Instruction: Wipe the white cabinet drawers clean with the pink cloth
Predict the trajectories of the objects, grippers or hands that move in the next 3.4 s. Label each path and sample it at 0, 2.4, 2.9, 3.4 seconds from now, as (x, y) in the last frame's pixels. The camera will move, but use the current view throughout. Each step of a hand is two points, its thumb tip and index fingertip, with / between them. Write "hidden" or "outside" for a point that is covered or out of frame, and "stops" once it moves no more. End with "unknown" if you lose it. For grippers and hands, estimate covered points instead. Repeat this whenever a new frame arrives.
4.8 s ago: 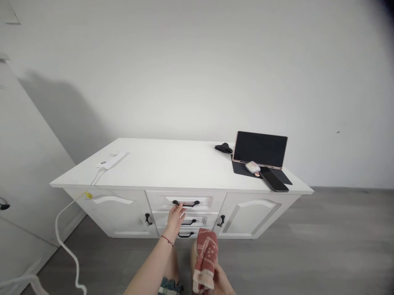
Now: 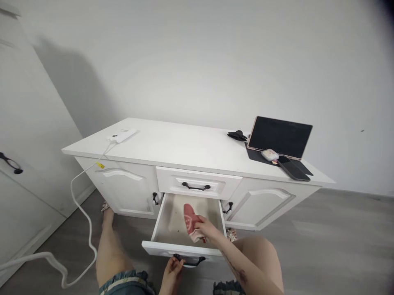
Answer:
pink patterned cloth: (193, 223) (195, 219) (201, 203) (201, 230)
white drawer with black handle: (188, 255) (190, 253) (190, 253) (191, 247)
left hand: (183, 260)/(176, 262) (150, 216)/(154, 216) (128, 192)/(129, 187) (184, 250)/(178, 254)
right hand: (195, 227)/(190, 220) (202, 223)/(195, 218) (199, 205)/(199, 199) (213, 235)/(201, 225)

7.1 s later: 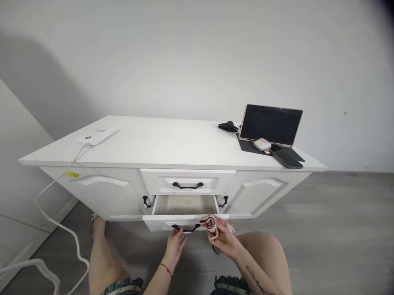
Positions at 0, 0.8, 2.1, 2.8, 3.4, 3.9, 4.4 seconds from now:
pink patterned cloth: (209, 225) (201, 238) (189, 280) (193, 289) (182, 206) (193, 255) (216, 248)
white drawer with black handle: (186, 225) (186, 204) stops
left hand: (183, 228)/(180, 230) (186, 207)/(180, 210) (122, 231)/(129, 219) (185, 270)/(177, 245) (178, 192)/(174, 192) (186, 221)/(183, 226) (182, 183)/(184, 185)
right hand: (216, 221)/(213, 222) (200, 252)/(196, 235) unknown

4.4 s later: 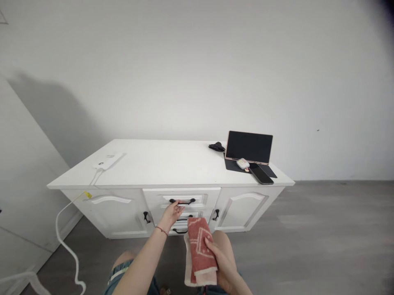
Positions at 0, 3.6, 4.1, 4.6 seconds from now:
pink patterned cloth: (201, 252) (189, 227) (193, 227) (197, 227)
right hand: (205, 237)/(198, 239) (198, 227)/(187, 225) unknown

